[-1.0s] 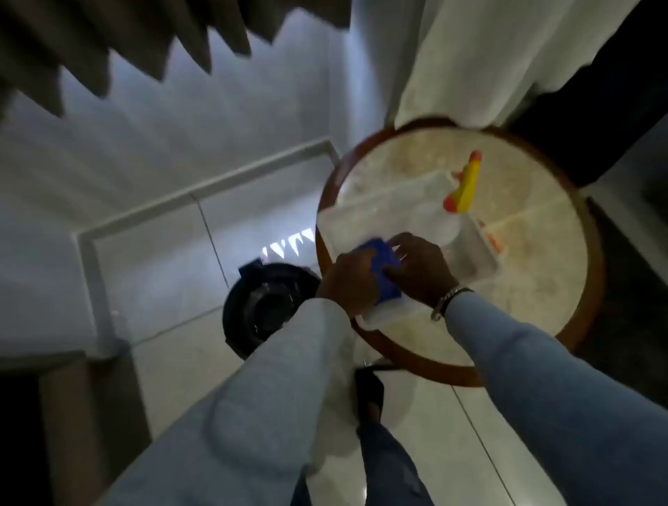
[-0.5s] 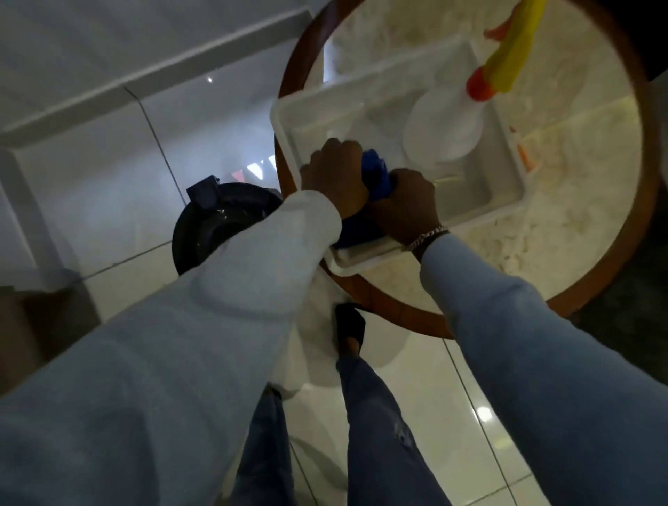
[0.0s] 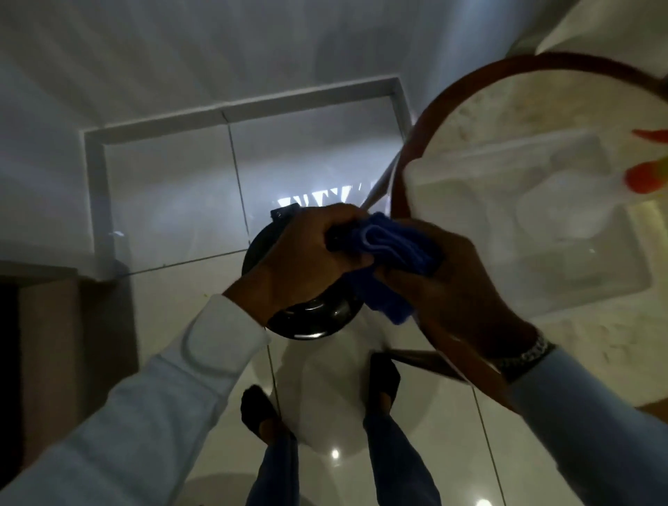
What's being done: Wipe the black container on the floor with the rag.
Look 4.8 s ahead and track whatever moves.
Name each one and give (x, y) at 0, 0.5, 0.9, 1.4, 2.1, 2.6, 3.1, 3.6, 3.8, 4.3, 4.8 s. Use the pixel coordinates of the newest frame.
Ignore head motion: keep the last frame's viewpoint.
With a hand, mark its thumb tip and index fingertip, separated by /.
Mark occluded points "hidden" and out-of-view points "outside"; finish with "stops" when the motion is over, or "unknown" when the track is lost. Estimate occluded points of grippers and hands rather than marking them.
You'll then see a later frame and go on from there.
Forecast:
blue rag: (383, 259) (298, 245) (302, 250) (308, 268) (322, 251) (343, 271) (341, 272) (344, 279) (354, 291) (354, 293) (335, 280)
left hand: (372, 258)/(380, 229) (300, 309)/(270, 240) (293, 310)/(274, 240) (291, 307)/(277, 244) (291, 309)/(279, 244) stops
right hand: (379, 273)/(381, 219) (303, 262)/(301, 234) (285, 268)/(296, 236) (285, 279)/(299, 249) (304, 254)/(326, 231) (360, 255)/(361, 264) (358, 248)/(357, 259) (361, 245)/(359, 259) (366, 255)/(365, 269) (370, 261)/(370, 274) (318, 290)/(335, 263)

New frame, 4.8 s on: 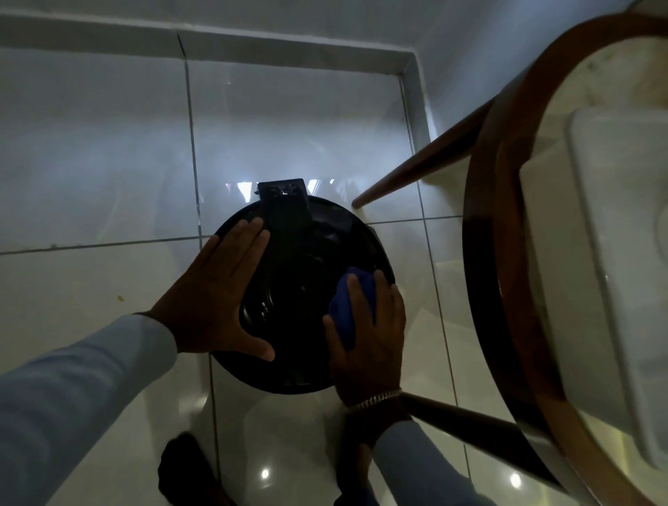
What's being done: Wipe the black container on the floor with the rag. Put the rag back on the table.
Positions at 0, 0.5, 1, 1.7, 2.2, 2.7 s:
blue rag: (353, 303) (306, 318) (262, 297) (257, 270) (276, 351) outside
left hand: (278, 353)/(267, 233) (264, 354)/(254, 238) (261, 347)/(250, 234) (260, 289)/(245, 239) (272, 367)/(279, 325) unknown
right hand: (323, 316)/(354, 276) (278, 344)/(290, 298) (253, 317)/(263, 270) (322, 262)/(323, 229) (324, 261)/(322, 229) outside

